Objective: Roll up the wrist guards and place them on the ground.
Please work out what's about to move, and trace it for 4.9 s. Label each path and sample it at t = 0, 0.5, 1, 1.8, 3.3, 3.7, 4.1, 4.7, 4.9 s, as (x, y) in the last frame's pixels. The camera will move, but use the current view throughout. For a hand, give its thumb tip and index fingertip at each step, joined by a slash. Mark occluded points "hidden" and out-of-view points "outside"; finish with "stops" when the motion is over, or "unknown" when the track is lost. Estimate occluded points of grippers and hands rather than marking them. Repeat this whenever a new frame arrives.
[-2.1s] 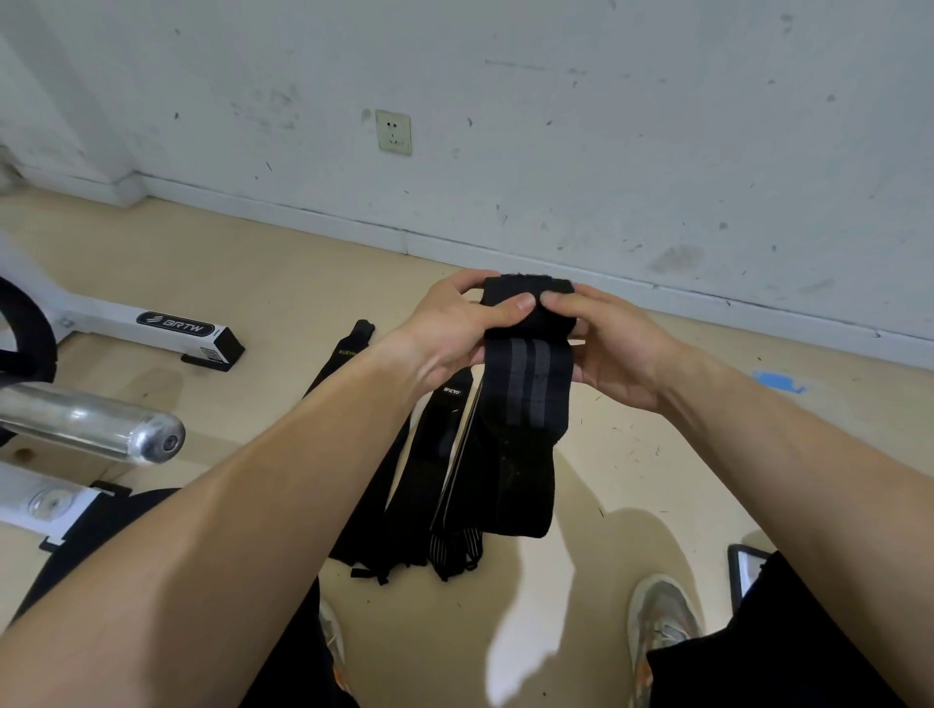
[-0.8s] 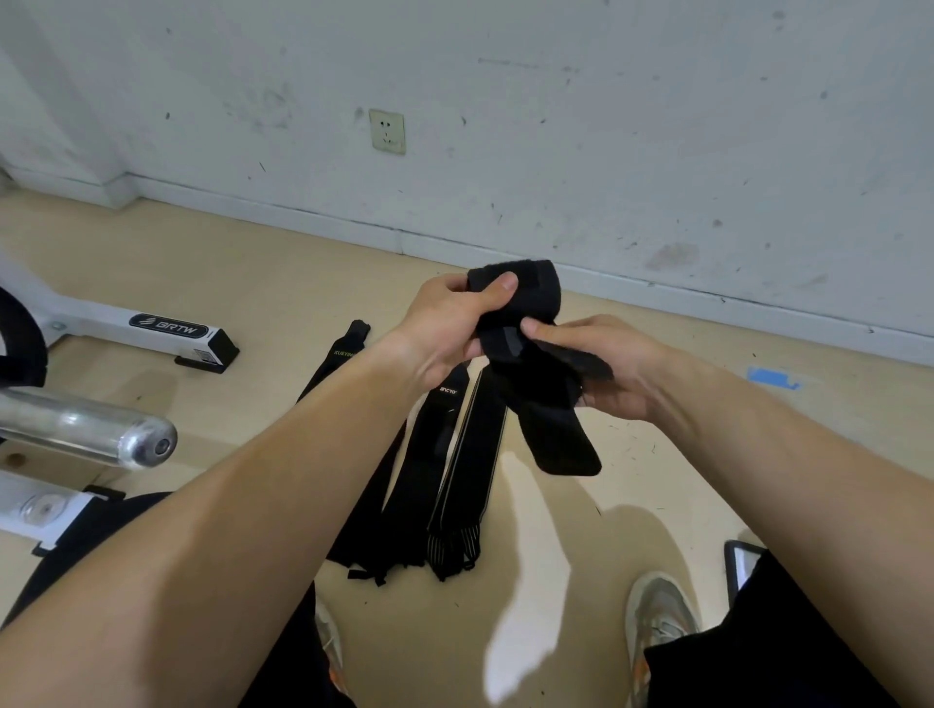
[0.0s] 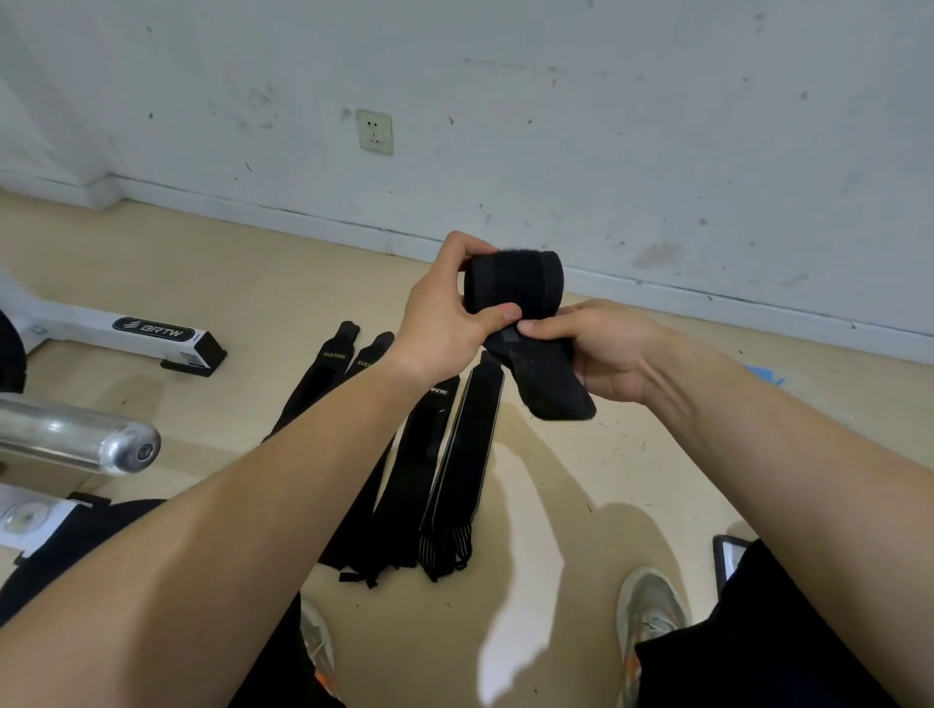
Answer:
black wrist guard with wide gray stripes: (521, 307) (532, 309) (521, 313) (473, 285) (526, 326) (528, 336) (525, 333) (516, 338) (488, 330)
left hand: (514, 305)/(491, 256) (530, 329)/(513, 269) (510, 268)/(520, 298) (467, 257)/(471, 271) (513, 283)/(519, 296) (520, 299)/(516, 296) (518, 297)/(517, 289) (509, 303)/(497, 308) (483, 297)/(482, 308)
right hand: (520, 331)/(508, 331) (539, 262)/(509, 298) (521, 284)/(507, 314) (514, 331)/(501, 294) (535, 260)/(537, 269) (534, 275)/(538, 285) (528, 270)/(525, 294) (527, 267)/(518, 282) (500, 316)/(504, 296)

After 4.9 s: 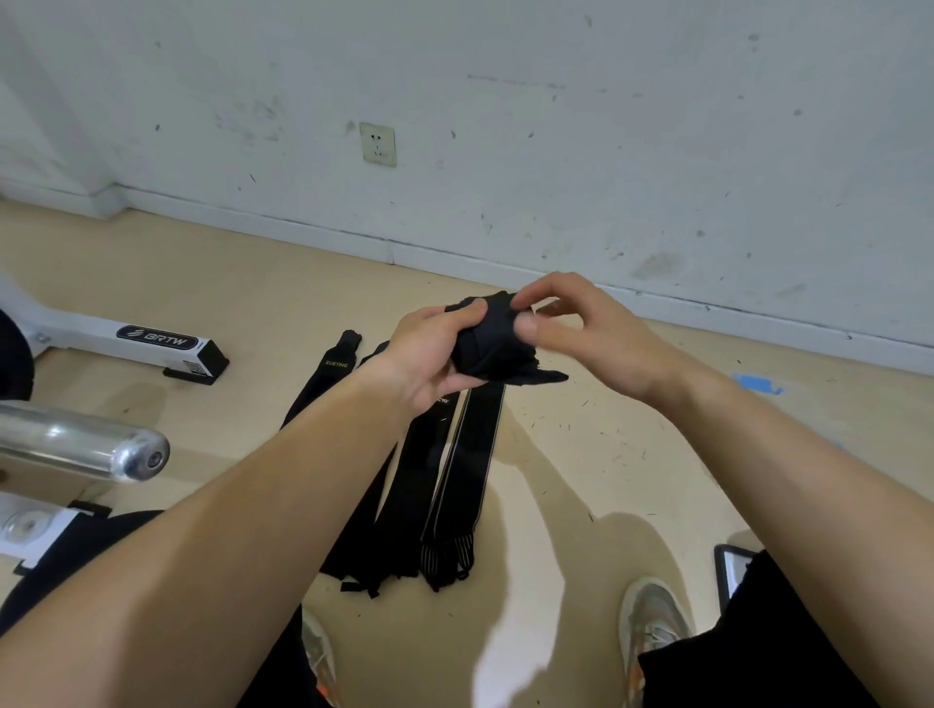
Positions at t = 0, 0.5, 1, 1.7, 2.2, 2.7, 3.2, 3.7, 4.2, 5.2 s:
black wrist guard with wide gray stripes: (493, 340) (515, 352) (533, 309) (516, 313) (531, 316) (535, 327) (543, 345) (544, 366) (535, 403) (577, 421)
left hand: (488, 308)/(487, 319) (513, 318)/(506, 329) (518, 285)/(527, 299) (513, 285)/(524, 308) (533, 290)/(533, 307) (542, 308)/(544, 308) (556, 330)/(533, 315) (542, 320)/(540, 318) (515, 383)/(528, 387) (562, 425)/(567, 416)
right hand: (507, 327)/(510, 308) (530, 345)/(534, 340) (559, 271)/(558, 282) (569, 272)/(566, 287) (580, 262)/(580, 274) (554, 291)/(553, 296) (559, 309)/(523, 325) (538, 329)/(541, 345) (523, 413)/(525, 368) (567, 429)/(584, 410)

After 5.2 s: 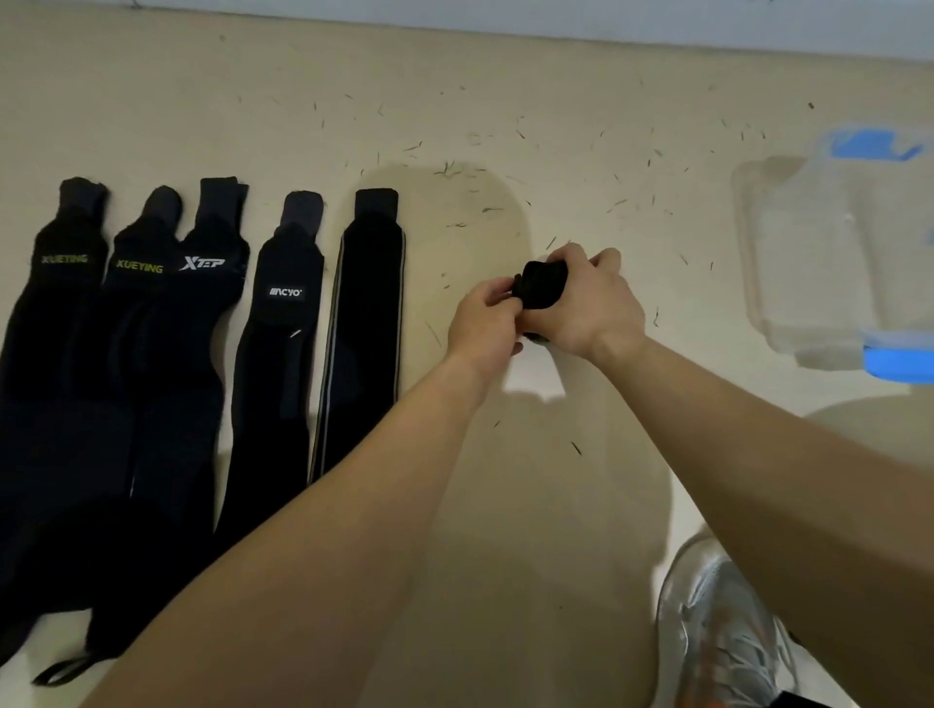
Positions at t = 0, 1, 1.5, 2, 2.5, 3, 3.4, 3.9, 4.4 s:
black wrist guard with wide gray stripes: (540, 289) (548, 306) stops
black wrist guard with pale edges and pinstriped end: (362, 358) (362, 358) (377, 391) (395, 408) (396, 407) (361, 386) (302, 323) (248, 240) (286, 303)
left hand: (513, 307)/(520, 285) (329, 496)/(320, 475) (354, 514)/(306, 502) (357, 529)/(361, 532) (347, 507)/(342, 470) unknown
right hand: (522, 312)/(550, 263) (426, 489)/(453, 450) (374, 517)/(374, 533) (383, 529)/(393, 538) (385, 493)/(387, 488) (134, 369)/(250, 360) unknown

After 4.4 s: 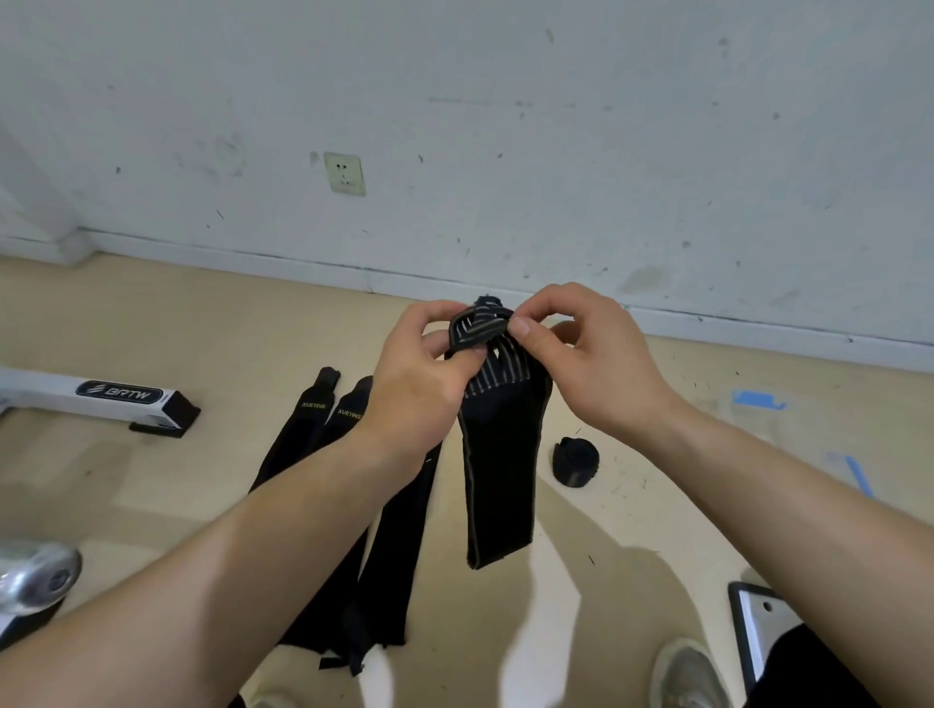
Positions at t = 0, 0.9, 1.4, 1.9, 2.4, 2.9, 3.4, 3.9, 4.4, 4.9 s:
black wrist guard with pale edges and pinstriped end: (501, 420) (485, 433) (498, 437) (495, 415) (498, 433) (500, 422) (501, 443) (494, 435) (496, 454) (498, 443)
left hand: (482, 344)/(472, 313) (475, 385)/(497, 303) (474, 346)/(485, 314) (479, 356)/(476, 306) (480, 339)/(471, 326) (473, 345)/(480, 338) (480, 352)/(480, 351) (480, 369)/(485, 348) (477, 388)/(500, 372) (498, 365)/(487, 344)
right hand: (509, 318)/(513, 331) (507, 350)/(521, 364) (504, 364)/(519, 371) (500, 331)/(518, 336) (508, 332)/(512, 324) (518, 336)/(517, 329) (502, 351)/(509, 343) (510, 362)/(502, 346) (510, 355)/(514, 364) (504, 371)/(515, 343)

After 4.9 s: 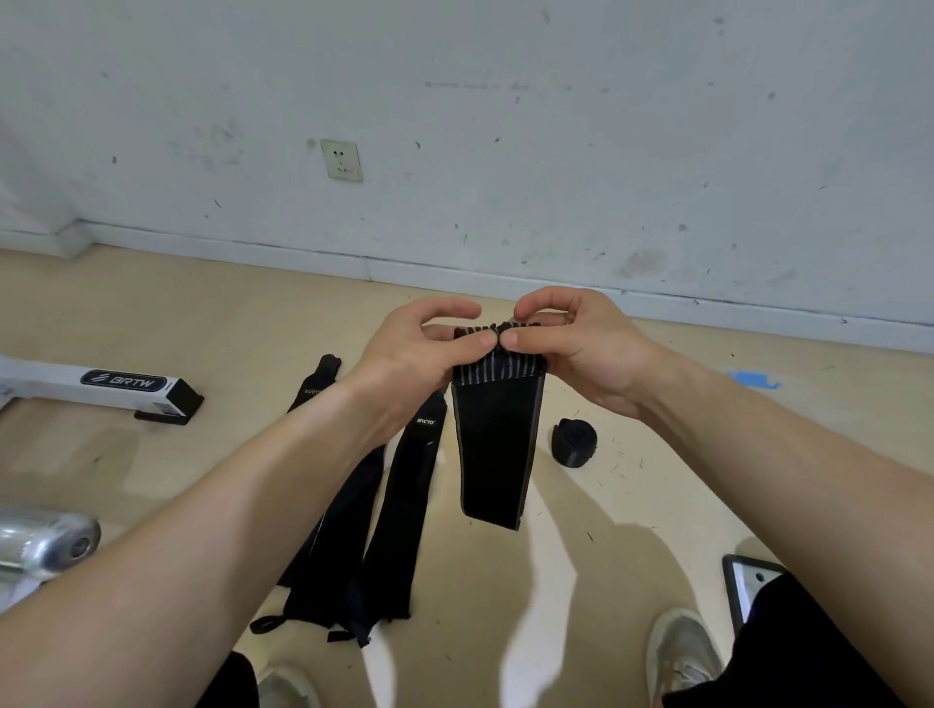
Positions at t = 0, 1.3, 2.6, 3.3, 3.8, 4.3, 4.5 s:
black wrist guard with pale edges and pinstriped end: (498, 416) (488, 407) (488, 409) (489, 417) (483, 433) (502, 413) (491, 409)
left hand: (497, 338)/(486, 320) (490, 338)/(493, 325) (488, 321)/(490, 320) (487, 358)/(479, 343) (481, 360)/(476, 345) (489, 362)/(490, 334) (489, 358)/(499, 327)
right hand: (503, 344)/(513, 318) (509, 353)/(501, 330) (511, 350)/(510, 329) (501, 362)/(515, 335) (498, 361)/(499, 333) (508, 364)/(512, 336) (513, 366)/(523, 339)

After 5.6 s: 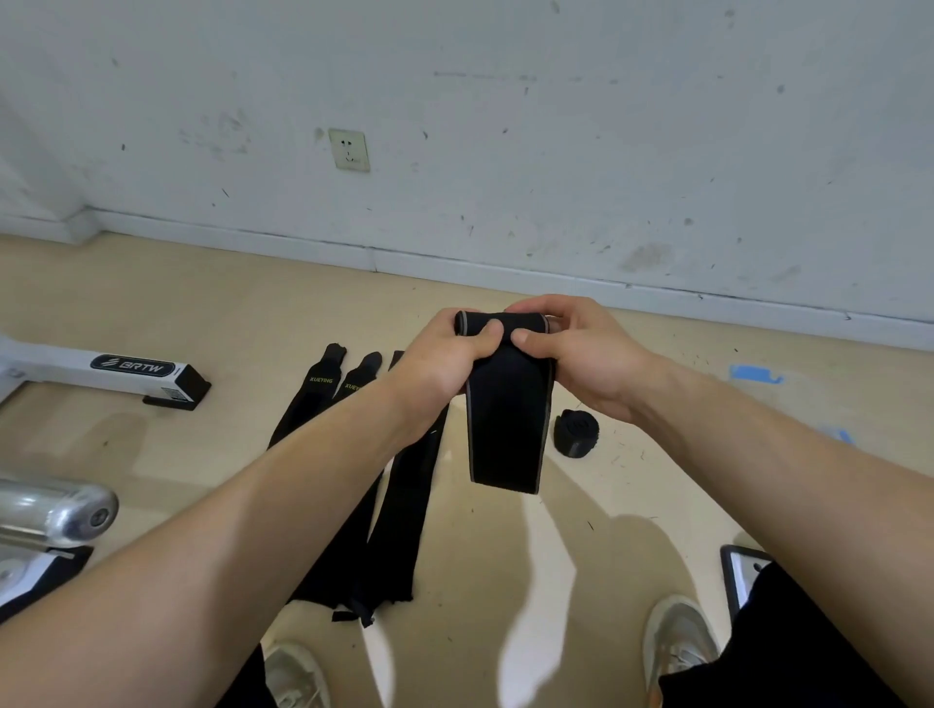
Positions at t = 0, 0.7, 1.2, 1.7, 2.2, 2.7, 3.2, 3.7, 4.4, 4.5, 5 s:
black wrist guard with pale edges and pinstriped end: (509, 394) (504, 386) (503, 394) (502, 393) (498, 386) (498, 398) (505, 393) (502, 388) (497, 392) (494, 394) (487, 378)
left hand: (505, 316)/(499, 325) (481, 303)/(474, 301) (505, 315)/(497, 317) (495, 318)/(486, 312) (505, 314)/(501, 326) (500, 326)/(494, 310) (498, 303)/(519, 331) (501, 326)/(486, 313) (490, 302)/(512, 330) (491, 312)/(494, 323) (480, 314)/(471, 296)
right hand: (516, 339)/(504, 319) (506, 296)/(477, 325) (514, 305)/(493, 324) (506, 303)/(496, 316) (506, 311)/(502, 308) (506, 302)/(477, 324) (506, 315)/(501, 311) (505, 306)/(495, 325) (500, 326)/(499, 312) (497, 331)/(495, 313) (489, 336)/(485, 327)

